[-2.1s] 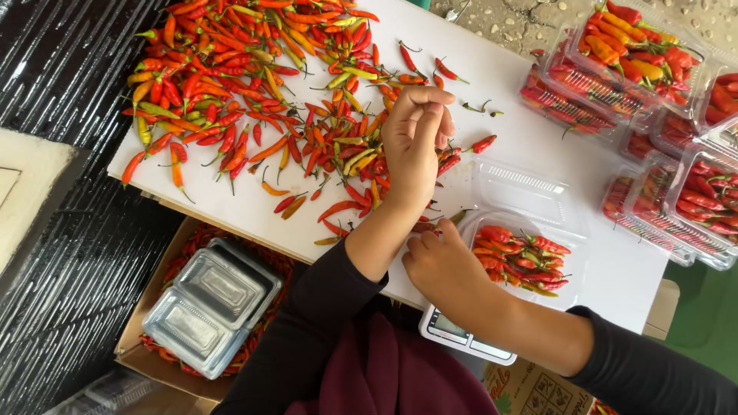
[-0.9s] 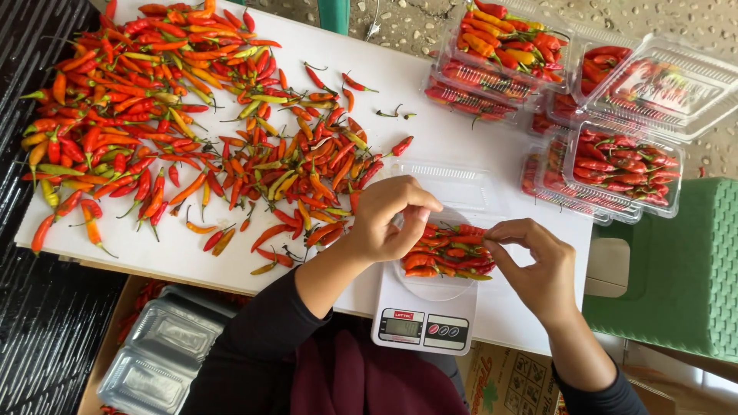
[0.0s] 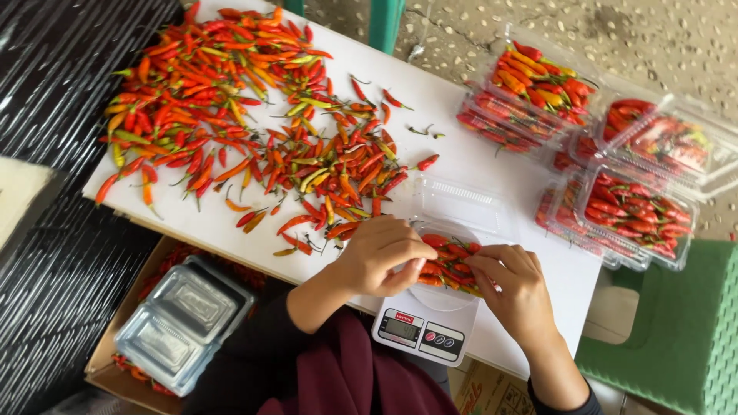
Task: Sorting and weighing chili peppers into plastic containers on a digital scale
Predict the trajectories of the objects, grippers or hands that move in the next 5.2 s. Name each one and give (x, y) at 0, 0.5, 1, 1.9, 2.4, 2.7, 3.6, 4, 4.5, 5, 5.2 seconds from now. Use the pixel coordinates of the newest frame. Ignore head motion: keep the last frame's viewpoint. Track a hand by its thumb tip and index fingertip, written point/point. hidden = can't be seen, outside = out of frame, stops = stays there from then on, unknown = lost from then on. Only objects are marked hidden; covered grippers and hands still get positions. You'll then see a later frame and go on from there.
red chili pepper: hidden hidden hidden (328, 214) (365, 253) (484, 272) (460, 262) (465, 276) (453, 273) hidden hidden
small red chili pepper: hidden hidden hidden hidden (393, 241) (523, 264) (496, 270) (489, 289) (487, 290) hidden hidden
left hand: (421, 258)/(437, 257) (301, 241)/(301, 226) (299, 240)/(298, 219) (304, 232)/(311, 226) (349, 253)/(351, 242) (391, 267)/(400, 256) (411, 273)/(421, 261) (408, 275)/(418, 263) (406, 277)/(416, 266) (334, 235)/(341, 224) (311, 236)/(317, 225)
right hand: (475, 265)/(472, 264) (377, 249)/(369, 241) (355, 216)/(342, 209) (347, 202)/(337, 201) (378, 253)/(374, 247) (494, 280)/(488, 275) (479, 265)/(474, 249) (462, 278)/(464, 266) (465, 279)/(466, 276) (443, 260)/(445, 254) (392, 219)/(390, 209)

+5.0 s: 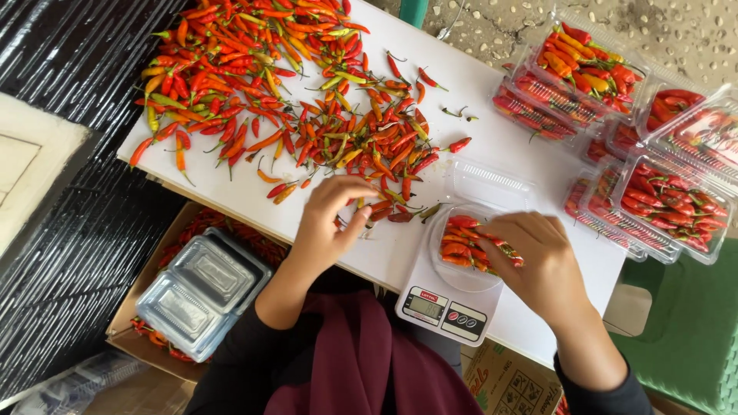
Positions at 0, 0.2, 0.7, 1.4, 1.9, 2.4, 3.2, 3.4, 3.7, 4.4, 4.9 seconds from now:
slender orange chili pepper: hidden hidden hidden (364, 189) (364, 192) (432, 244) (484, 267) (501, 273) (494, 269) (502, 274) hidden
red chili pepper: hidden hidden hidden (422, 190) (405, 187) (506, 255) (495, 262) hidden hidden hidden hidden
left hand: (371, 208)/(379, 196) (348, 207)/(356, 196) (322, 220)/(324, 214) (366, 206)/(354, 195) (360, 203)/(354, 195) (420, 251)/(426, 243) (468, 266)/(477, 266) (487, 268)/(492, 271) (483, 266)/(488, 270) (487, 281)/(494, 275) (486, 278)/(490, 274)
right hand: (479, 238)/(482, 232) (424, 196)/(423, 186) (417, 188)/(421, 179) (410, 192)/(421, 187) (409, 193)/(402, 186) (517, 266)/(523, 255) (512, 271)/(511, 270) (500, 280)/(506, 269) (500, 276)/(501, 275) (527, 276)/(522, 270) (500, 274)/(505, 264)

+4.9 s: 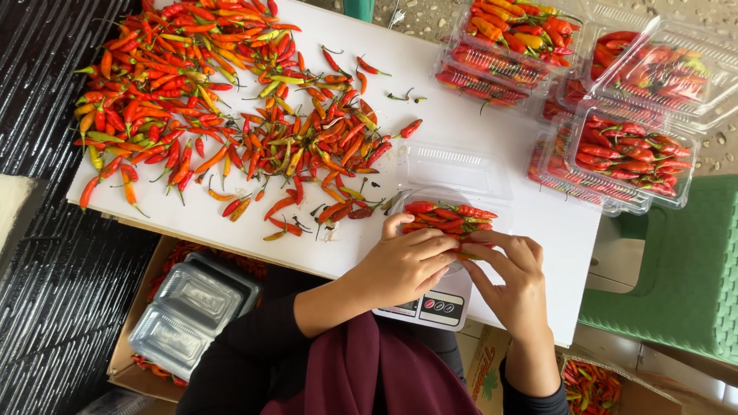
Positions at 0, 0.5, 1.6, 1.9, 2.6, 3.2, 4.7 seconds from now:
left hand: (448, 264)/(453, 259) (426, 258)/(437, 249) (321, 229)/(324, 201) (238, 220)/(234, 198) (243, 221)/(245, 202) (249, 221)/(250, 204) (204, 204)/(229, 168)
right hand: (463, 257)/(465, 247) (447, 253)/(444, 248) (387, 235)/(382, 227) (353, 194)/(333, 176) (296, 151)/(285, 139) (286, 140)/(285, 139) (259, 160)/(262, 156)

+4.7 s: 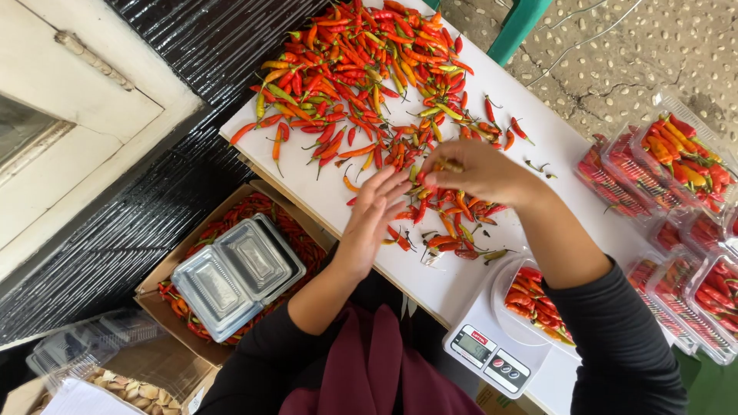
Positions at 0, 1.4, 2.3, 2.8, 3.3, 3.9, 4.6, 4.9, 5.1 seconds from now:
bunch of red, orange and green chilies: (445, 166) (337, 224) (333, 214) (355, 217) (349, 224) (344, 222) (365, 232) (366, 234) (373, 235)
left hand: (380, 195)/(395, 169) (325, 208)/(343, 198) (319, 204)/(327, 188) (340, 202)/(355, 190) (346, 209)/(346, 195) (336, 208)/(342, 193) (373, 219)/(380, 206) stops
right hand: (427, 174)/(422, 169) (376, 202)/(365, 188) (354, 198)/(354, 182) (374, 214)/(367, 207) (401, 208)/(394, 198) (406, 209)/(399, 198) (413, 198)/(405, 195) (455, 218)/(449, 212) (449, 228)/(445, 221)

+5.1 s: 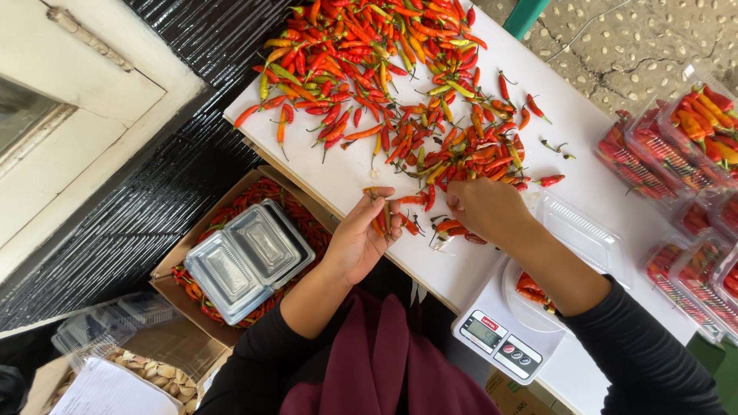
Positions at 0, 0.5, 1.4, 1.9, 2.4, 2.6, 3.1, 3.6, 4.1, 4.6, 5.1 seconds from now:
bunch of red, orange and green chilies: (382, 220) (383, 220) (390, 219) (395, 226) (393, 223) (393, 224) (391, 225) (394, 222) (407, 232) stops
left hand: (381, 200)/(390, 191) (372, 197)/(391, 192) (389, 202)/(399, 190) (394, 213)/(405, 200) (384, 208)/(407, 196) (387, 211)/(407, 195) (384, 209)/(407, 196) (386, 207)/(408, 195) (398, 201)/(422, 204) (396, 206)/(417, 201) (394, 207)/(414, 201)
right hand: (462, 213)/(457, 206) (453, 179)/(444, 170) (402, 226)/(401, 218) (458, 166)/(449, 167) (445, 173)/(443, 168) (449, 173)/(440, 172) (463, 187)/(445, 182) (454, 183)/(446, 180) (411, 218)/(412, 222) (457, 187)/(446, 181) (450, 194)/(449, 174)

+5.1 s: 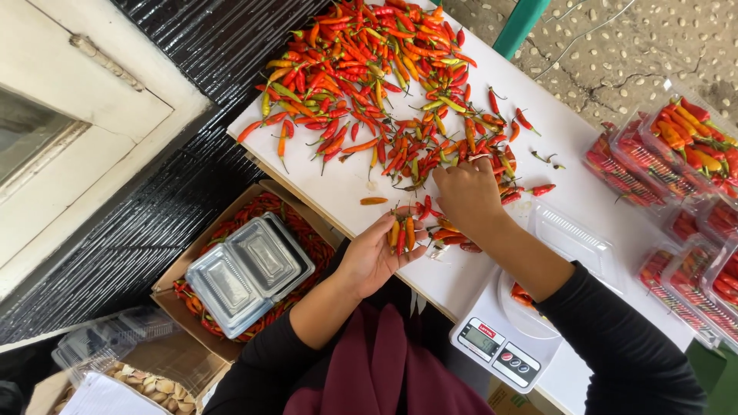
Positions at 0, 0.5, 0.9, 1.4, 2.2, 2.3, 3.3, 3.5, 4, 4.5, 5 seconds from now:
bunch of red, orange and green chilies: (401, 235) (417, 237) (477, 259) (502, 279) (501, 271) (506, 272) (557, 295) (548, 294) (538, 286) (538, 287) (552, 296)
red chili pepper: (473, 181) (476, 226) (606, 316) (622, 343) (605, 301) (599, 298) (602, 298) (602, 298) (602, 298) (602, 298) hidden
orange chili pepper: (409, 233) (425, 235) (487, 259) (513, 278) (512, 270) (516, 271) (637, 306) (634, 303) (592, 307) (586, 314) hidden
left hand: (391, 216)/(411, 211) (411, 222)/(430, 213) (476, 247)/(497, 238) (504, 267)/(521, 256) (503, 264)/(515, 248) (508, 265)/(520, 249) (563, 296)/(574, 275) (552, 283)/(566, 264) (539, 275)/(554, 255) (538, 278)/(552, 258) (552, 284)/(563, 262)
right hand: (446, 205)/(444, 185) (486, 221)/(483, 187) (626, 326)/(629, 304) (630, 349)/(658, 338) (609, 308)/(626, 292) (611, 309)/(619, 300) (629, 314)/(652, 314) (637, 308)/(644, 306) (602, 314)/(603, 311) (601, 316)/(592, 309) (553, 315)/(569, 295)

